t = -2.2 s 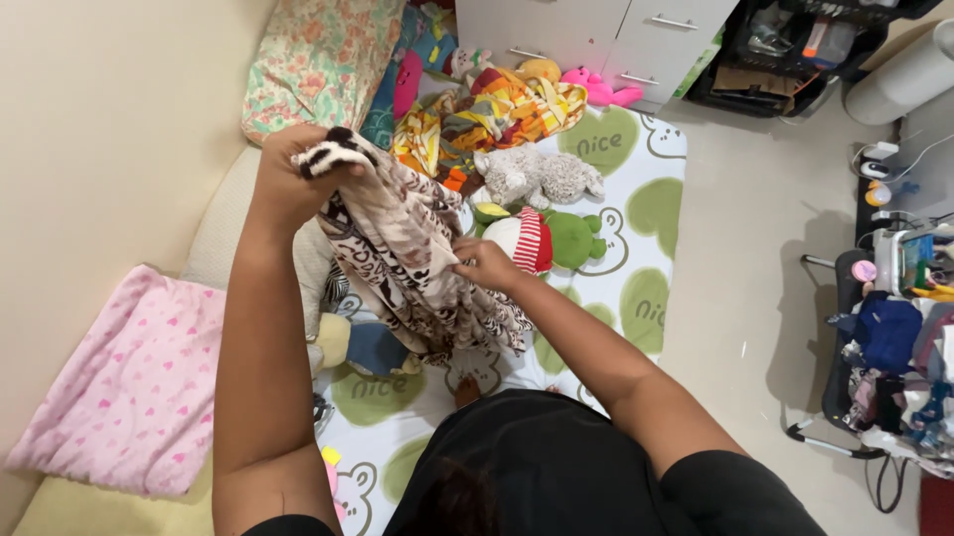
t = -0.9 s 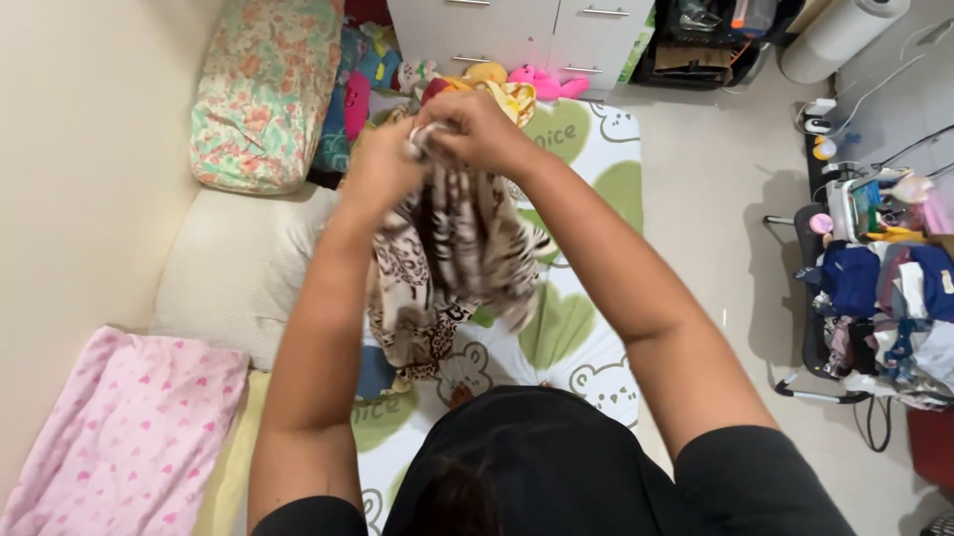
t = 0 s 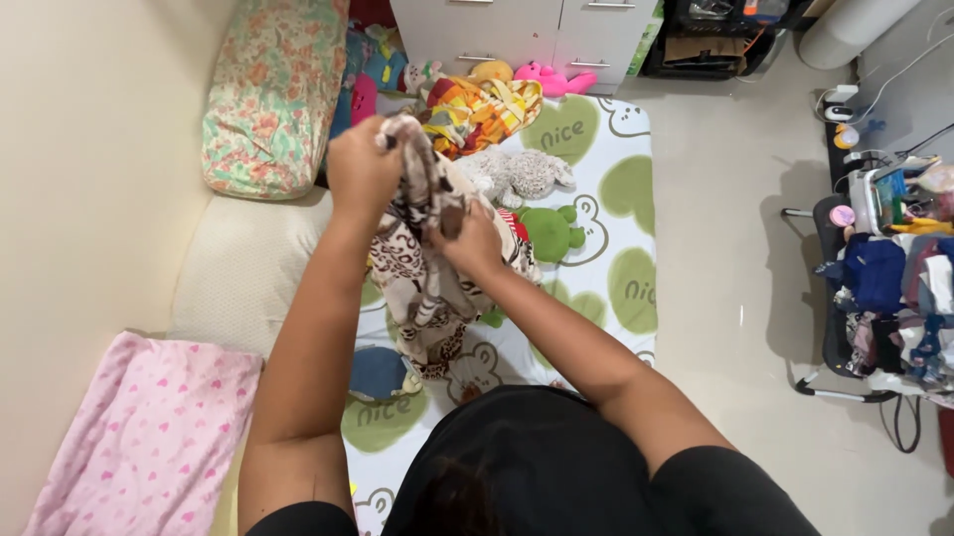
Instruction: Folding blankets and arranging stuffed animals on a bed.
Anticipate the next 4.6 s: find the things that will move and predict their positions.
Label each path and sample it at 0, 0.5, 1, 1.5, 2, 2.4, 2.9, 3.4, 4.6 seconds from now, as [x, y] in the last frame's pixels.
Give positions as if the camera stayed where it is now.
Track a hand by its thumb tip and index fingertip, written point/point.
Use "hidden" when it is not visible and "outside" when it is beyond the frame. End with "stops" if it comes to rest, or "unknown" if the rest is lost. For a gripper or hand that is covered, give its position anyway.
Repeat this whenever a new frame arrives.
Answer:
animal print blanket: [428, 261] [422, 236] [450, 283] [445, 277] [441, 286] [434, 285] [436, 266] [414, 301] [345, 212]
left hand: [408, 128]/[391, 133] [315, 109]/[307, 117] [456, 220]/[452, 193] [413, 212]/[405, 205] [425, 223]/[416, 211] [408, 219]/[396, 209] [344, 213]/[316, 212] [360, 250]/[352, 225] unknown
right hand: [434, 231]/[450, 217] [518, 235]/[516, 221] [473, 219]/[458, 211] [505, 235]/[504, 224] [463, 216]/[446, 210] [467, 230]/[445, 224] [522, 173]/[524, 167] [384, 241]/[361, 237] [437, 230]/[442, 197]

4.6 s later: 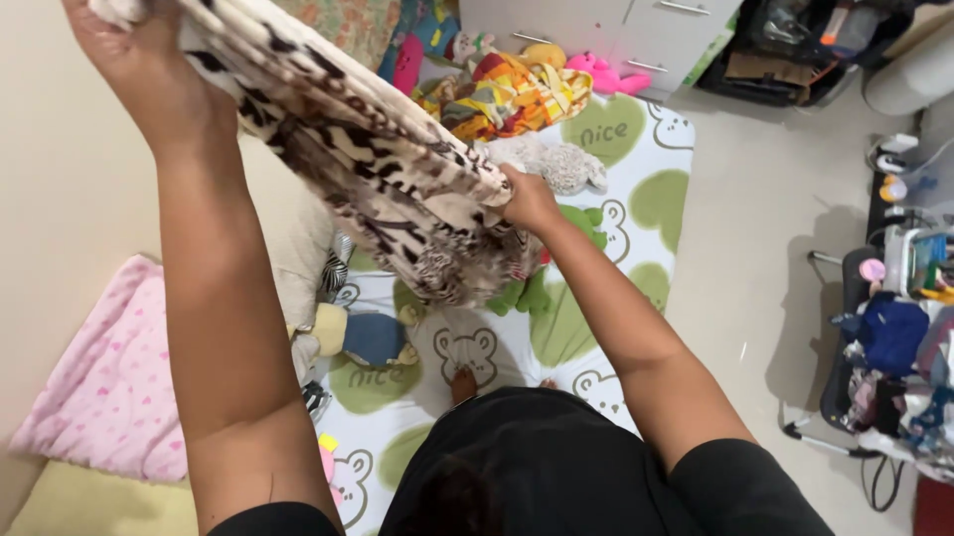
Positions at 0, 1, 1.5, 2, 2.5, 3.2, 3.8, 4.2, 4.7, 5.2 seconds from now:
animal print blanket: [391, 171] [452, 214] [478, 210] [403, 184] [459, 217] [439, 253] [371, 205] [379, 168] [377, 159] [419, 269]
right hand: [479, 206]/[490, 174] [530, 157]/[525, 140] [531, 197]/[540, 170] [558, 218]/[571, 187] [557, 214]/[548, 224] [467, 224]/[465, 206] [583, 137]/[569, 119] outside [607, 85]/[608, 55] [523, 122]/[522, 106]

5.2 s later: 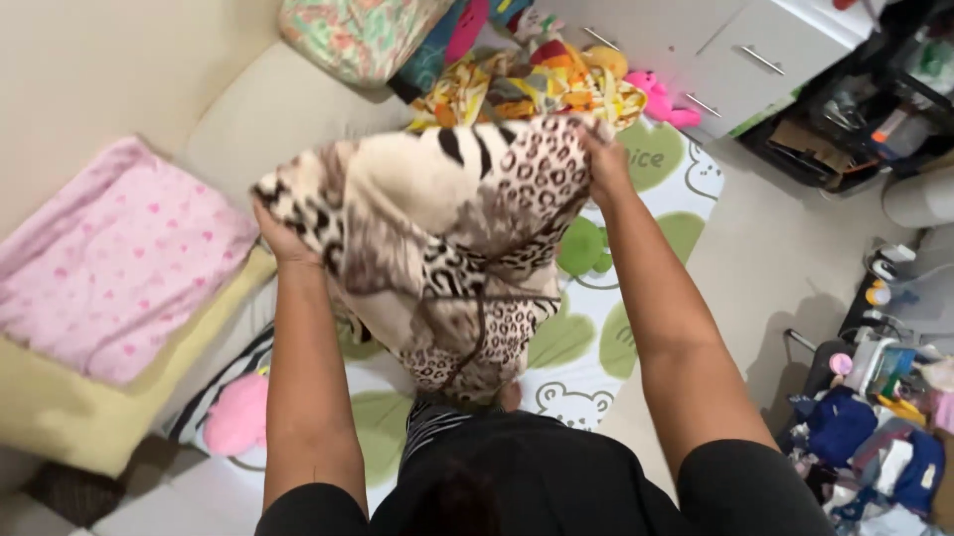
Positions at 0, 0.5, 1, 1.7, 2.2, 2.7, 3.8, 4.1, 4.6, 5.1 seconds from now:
animal print blanket: [440, 246] [379, 178] [321, 211] [301, 183] [295, 121] [289, 112] [250, 109] [264, 126] [278, 120] [289, 124]
left hand: [284, 182]/[302, 162] [244, 176]/[219, 163] [212, 234]/[180, 233] [209, 278]/[176, 240] [284, 103]/[263, 75] [199, 184]/[173, 170] [260, 180]/[206, 177] [261, 196]/[214, 198] [294, 187]/[263, 176] [426, 140]/[433, 127]
right hand: [577, 133]/[580, 117] [540, 71]/[572, 28] [480, 94]/[470, 75] [425, 66]/[422, 49] [341, 84]/[306, 36] [372, 72]/[356, 56] [274, 103]/[261, 75] [277, 120]/[273, 102] [330, 122]/[321, 106] [480, 164]/[479, 169]

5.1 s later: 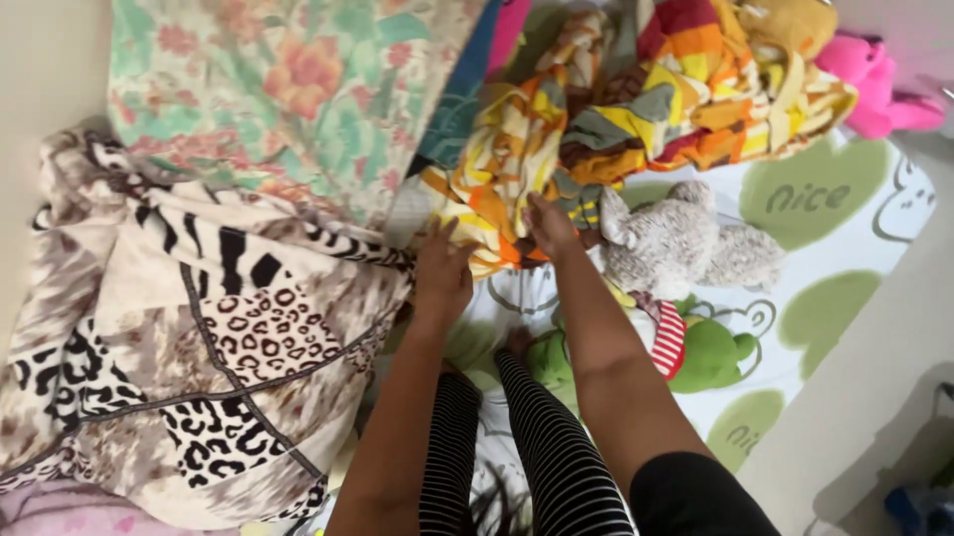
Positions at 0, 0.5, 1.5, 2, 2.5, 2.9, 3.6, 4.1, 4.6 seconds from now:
yellow and orange patterned blanket: [619, 127] [609, 134] [611, 160] [561, 126] [581, 204] [581, 154] [650, 167] [610, 218] [707, 251]
left hand: [461, 263]/[474, 243] [573, 326]/[602, 276] outside unknown
right hand: [538, 199]/[535, 202] [564, 325]/[563, 303] outside [810, 449]/[811, 405] outside outside outside [889, 528]/[902, 489] outside

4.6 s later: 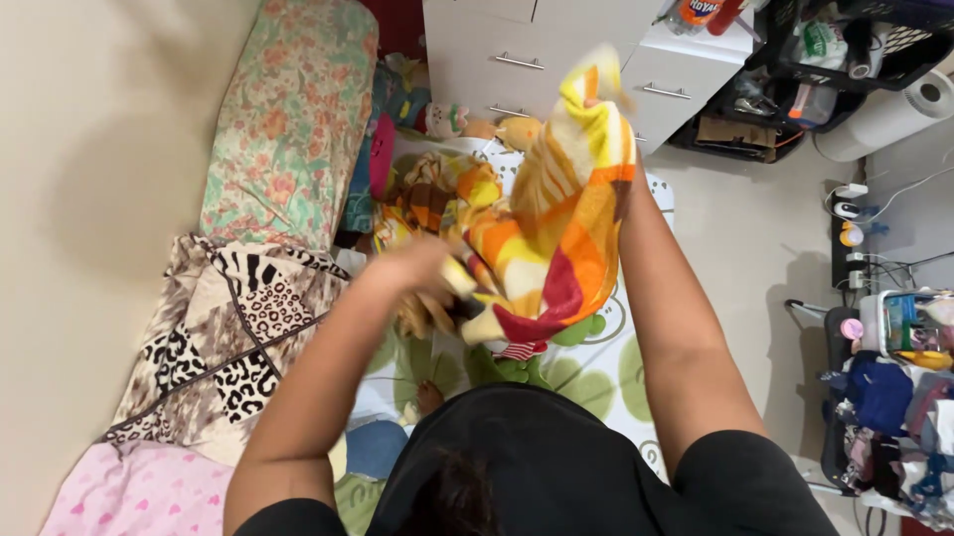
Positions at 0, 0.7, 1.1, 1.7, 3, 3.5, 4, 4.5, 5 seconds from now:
yellow and orange patterned blanket: [522, 238] [461, 238] [459, 236] [462, 212] [471, 212] [468, 205] [476, 212] [455, 217] [413, 238]
left hand: [445, 304]/[466, 274] [439, 256]/[457, 248] [470, 254]/[485, 246] [408, 164]/[405, 151] [503, 172]/[500, 151] [568, 208]/[569, 191] [535, 187]/[541, 182] [531, 177]/[514, 176] [379, 175]/[379, 167]
right hand: [595, 109]/[575, 109] [532, 161]/[524, 178] [516, 178]/[509, 188] [568, 150]/[561, 153] [526, 162]/[519, 158] [584, 172]/[598, 162] [564, 194]/[570, 186] [538, 166]/[545, 159] [409, 202]/[377, 163]

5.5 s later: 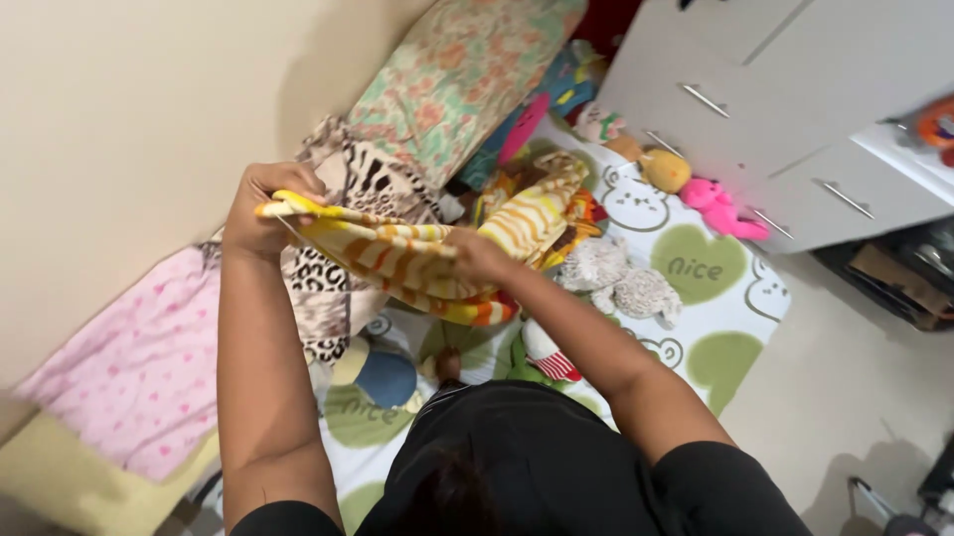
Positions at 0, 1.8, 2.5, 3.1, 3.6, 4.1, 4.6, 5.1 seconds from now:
yellow and orange patterned blanket: [447, 261] [427, 258] [415, 236] [429, 250] [507, 157] [572, 221] [497, 225] [608, 181]
left hand: [320, 221]/[322, 201] [227, 273]/[245, 242] [214, 218]/[230, 193] [231, 223]/[242, 199] [199, 123]/[230, 108] [574, 190]/[563, 172] [467, 160]/[463, 117] [442, 37]/[425, 35]
right hand: [455, 273]/[440, 249] [483, 205]/[479, 199] [493, 180]/[492, 165] [475, 245]/[473, 240] [766, 53]/[759, 48] [641, 181]/[632, 164] [540, 232]/[529, 222] unknown

